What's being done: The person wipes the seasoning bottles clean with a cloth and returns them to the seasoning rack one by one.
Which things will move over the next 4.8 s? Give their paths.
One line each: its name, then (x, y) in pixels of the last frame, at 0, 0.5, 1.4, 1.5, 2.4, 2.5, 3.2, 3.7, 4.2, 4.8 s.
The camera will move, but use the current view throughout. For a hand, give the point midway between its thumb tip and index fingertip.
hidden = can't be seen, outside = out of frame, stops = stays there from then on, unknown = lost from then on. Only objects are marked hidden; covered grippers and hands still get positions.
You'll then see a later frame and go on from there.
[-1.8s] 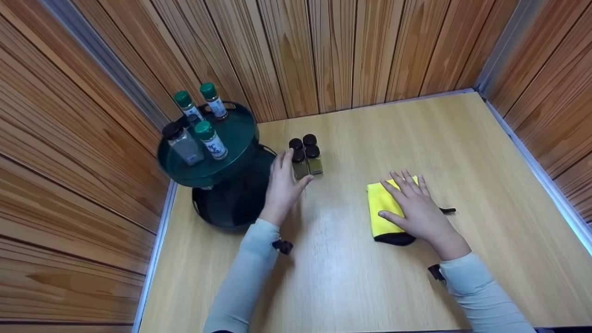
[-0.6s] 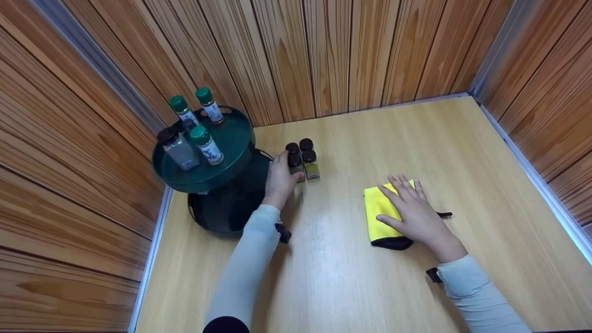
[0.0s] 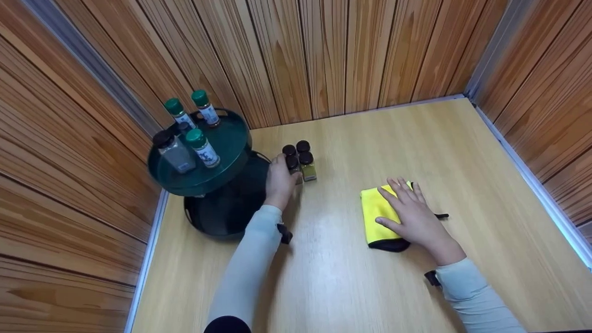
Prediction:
small black-capped spice jar: (293, 167) (293, 169) (291, 171) (294, 173) (321, 207) (324, 211) (336, 218) stops
left hand: (297, 164) (297, 166) (299, 169) (302, 172) (329, 206) (332, 209) (343, 217) stops

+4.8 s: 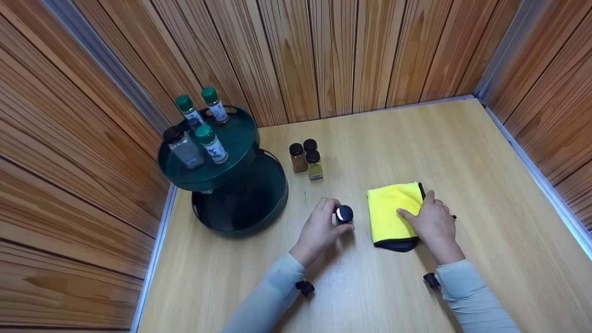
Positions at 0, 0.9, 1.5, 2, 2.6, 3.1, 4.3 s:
yellow cloth with black trim: (396, 216) (396, 216) (397, 213) (389, 203) (364, 202) (349, 208) (343, 212)
right hand: (420, 202) (415, 209) (410, 203) (399, 197) (371, 200) (344, 213) (351, 227)

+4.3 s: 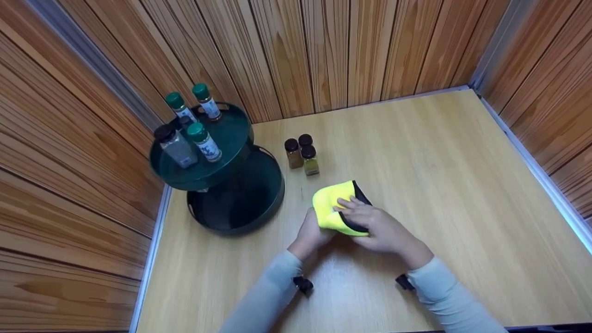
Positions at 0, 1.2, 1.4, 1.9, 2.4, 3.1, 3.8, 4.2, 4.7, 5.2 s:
yellow cloth with black trim: (340, 207) (338, 201) (338, 201) (338, 202) (338, 202) (340, 205) (342, 204) (341, 206) (356, 209) (359, 209)
right hand: (349, 222) (339, 212) (339, 211) (340, 213) (339, 211) (351, 217) (349, 212) (349, 219) (357, 215) (363, 209)

